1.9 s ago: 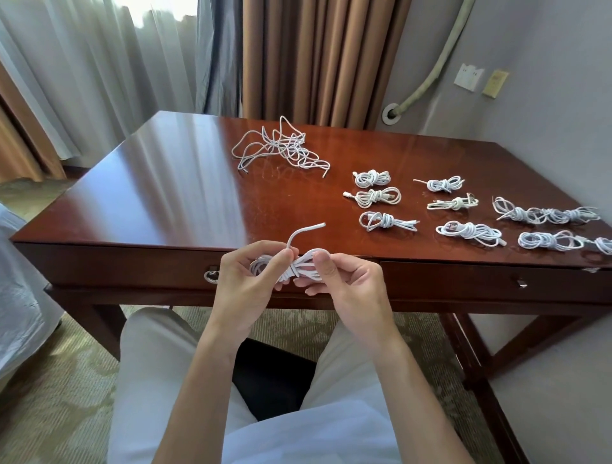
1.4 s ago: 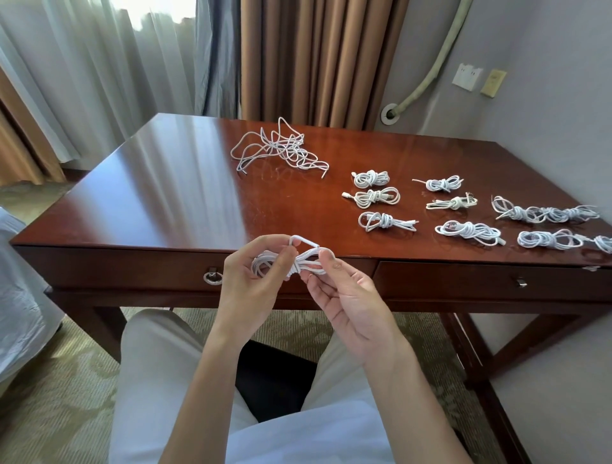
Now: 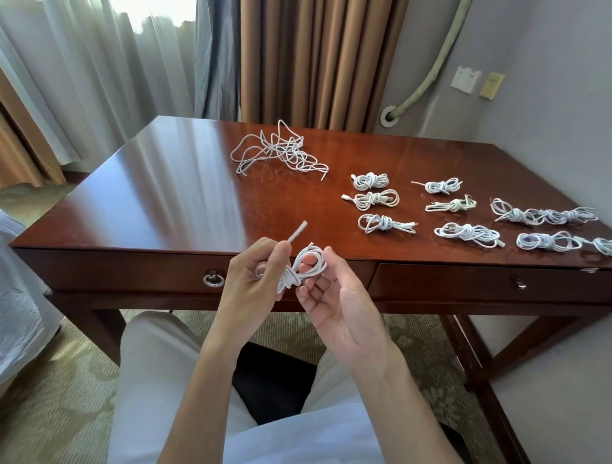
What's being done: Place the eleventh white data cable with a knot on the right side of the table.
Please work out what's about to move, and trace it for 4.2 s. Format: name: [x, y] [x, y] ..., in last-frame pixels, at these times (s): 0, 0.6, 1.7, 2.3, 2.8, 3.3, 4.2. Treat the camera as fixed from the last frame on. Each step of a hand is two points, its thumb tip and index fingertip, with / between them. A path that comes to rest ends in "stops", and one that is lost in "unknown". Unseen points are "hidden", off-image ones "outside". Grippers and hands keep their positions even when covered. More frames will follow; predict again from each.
white data cable: [293, 272] [291, 271] [278, 299] [281, 289] [294, 285] [284, 277] [370, 230]
left hand: [290, 240]/[290, 271] [289, 264]/[275, 295] [287, 268]/[296, 280] [288, 264]/[292, 269] [295, 263]/[316, 270] [282, 254]/[300, 267] [360, 227]/[367, 216]
right hand: [318, 247]/[297, 255] [314, 248]/[292, 255] [303, 262]/[287, 269] [303, 261]/[292, 272] [316, 266]/[307, 268] [309, 281]/[304, 285] [369, 229]/[363, 237]

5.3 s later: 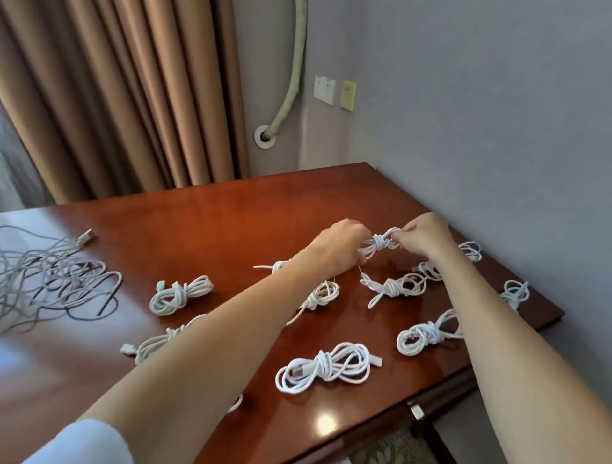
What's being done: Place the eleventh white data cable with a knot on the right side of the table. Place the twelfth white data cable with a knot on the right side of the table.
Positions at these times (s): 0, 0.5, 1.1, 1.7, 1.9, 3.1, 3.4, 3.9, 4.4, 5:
white data cable: [380, 242] [369, 239] stops
white data cable: [57, 275] [57, 275] [55, 270] outside outside outside outside outside outside outside
left hand: [363, 260]/[364, 236] [322, 233]/[320, 232] [65, 332]/[88, 306] outside outside outside unknown
right hand: [392, 236]/[393, 239] [358, 222]/[358, 226] [75, 312]/[84, 292] outside outside outside outside outside outside outside

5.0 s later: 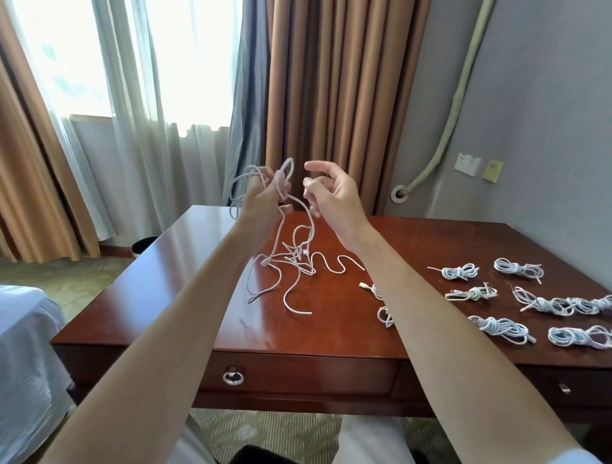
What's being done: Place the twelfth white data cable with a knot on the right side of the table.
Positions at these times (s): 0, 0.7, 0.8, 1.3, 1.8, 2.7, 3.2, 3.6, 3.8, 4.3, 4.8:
white data cable: [283, 196] [284, 198] [284, 205] [276, 244] [323, 305] [345, 293] [327, 286] [315, 293] [310, 299] [317, 311] [324, 339]
left hand: [284, 175]/[279, 182] [285, 170]/[274, 179] [285, 176]/[273, 187] [267, 219]/[273, 223] [251, 243]/[268, 266] [339, 280]/[344, 291] [326, 297]/[339, 307] [312, 287]/[322, 290] [296, 305]/[305, 310] [246, 348]/[288, 330] [314, 340]/[324, 344]
right hand: [309, 183]/[305, 171] [334, 257]/[332, 272] [330, 259]/[326, 277] [330, 226]/[334, 252] [360, 208]/[374, 236] [353, 243]/[349, 261] [353, 251]/[344, 247] [318, 313]/[312, 305] [345, 304]/[344, 311] [369, 308]/[352, 312] [324, 336]/[318, 330]

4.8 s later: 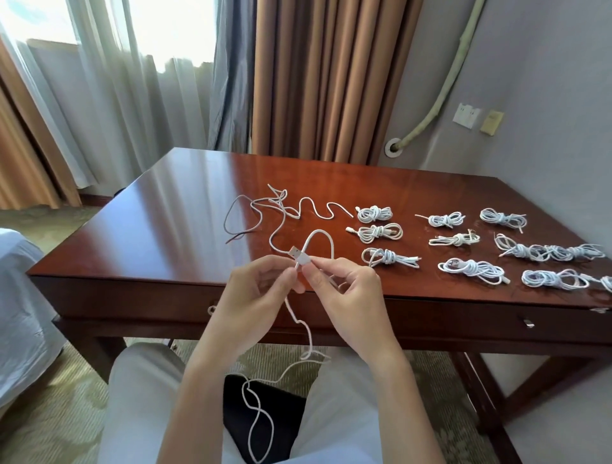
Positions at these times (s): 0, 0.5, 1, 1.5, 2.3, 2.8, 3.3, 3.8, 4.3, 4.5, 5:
white data cable: [306, 268] [302, 267] [282, 286] [279, 306] [286, 292] [280, 300] [292, 274] [276, 282] [274, 321] [271, 316] [288, 277]
left hand: [296, 269]/[305, 273] [289, 251]/[293, 266] [258, 254]/[272, 259] [282, 274]/[286, 269] [270, 276]/[279, 271] [267, 256]/[272, 261] [273, 267]/[286, 284] [254, 263]/[268, 273] [263, 285]/[274, 303] [258, 281]/[275, 293] [257, 269]/[282, 265]
right hand: [305, 264]/[299, 258] [312, 250]/[324, 236] [284, 289]/[295, 296] [288, 286]/[297, 302] [304, 272]/[294, 297] [281, 294]/[283, 310] [297, 272]/[296, 287] [278, 300]/[291, 315] [278, 293]/[285, 298] [280, 299]/[273, 310] [304, 275]/[294, 292]

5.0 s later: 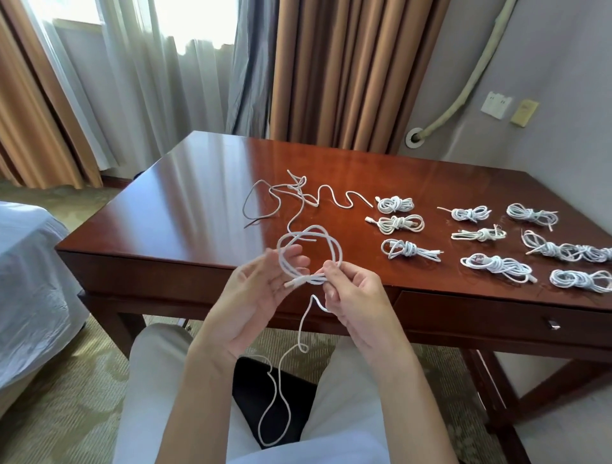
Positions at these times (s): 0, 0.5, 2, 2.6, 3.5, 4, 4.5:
white data cable: [309, 263] [305, 255] [285, 309] [280, 290] [298, 298] [299, 315] [332, 339]
left hand: [280, 253]/[304, 251] [278, 243]/[296, 257] [288, 266]/[291, 286] [269, 245]/[279, 266] [291, 260]/[298, 280] [292, 279]/[296, 298] [340, 293]/[340, 311]
right hand: [325, 262]/[314, 279] [312, 266]/[304, 271] [300, 305]/[299, 312] [309, 269]/[299, 341] [312, 266]/[282, 297] [309, 287]/[292, 304] [338, 291]/[363, 326]

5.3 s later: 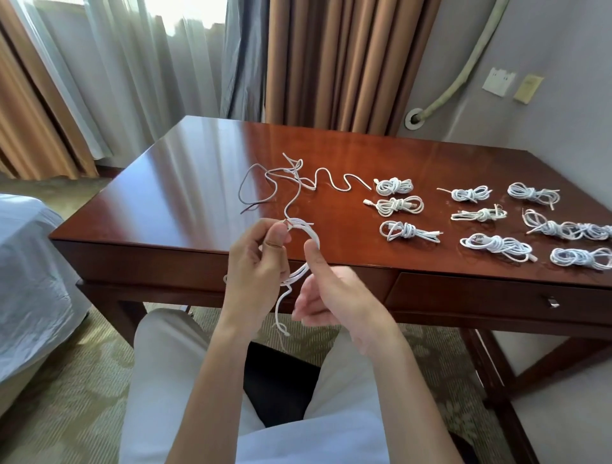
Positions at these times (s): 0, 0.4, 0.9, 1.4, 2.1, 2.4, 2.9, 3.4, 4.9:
white data cable: [298, 256] [286, 247] [292, 285] [309, 292] [289, 247] [274, 240] [282, 262] [294, 287] [286, 251]
left hand: [282, 221]/[288, 244] [254, 216]/[268, 238] [286, 250]/[292, 266] [312, 247]/[319, 260] [258, 221]/[277, 229] [235, 220]/[254, 224] [259, 227]/[276, 238] [289, 247]/[302, 259] [257, 226]/[277, 235]
right hand: [309, 240]/[296, 293] [284, 252]/[277, 257] [304, 250]/[290, 276] [321, 242]/[307, 282] [324, 235]/[295, 302] [297, 260]/[279, 265] [296, 250]/[273, 274] [295, 292]/[288, 317] [290, 252]/[283, 250]

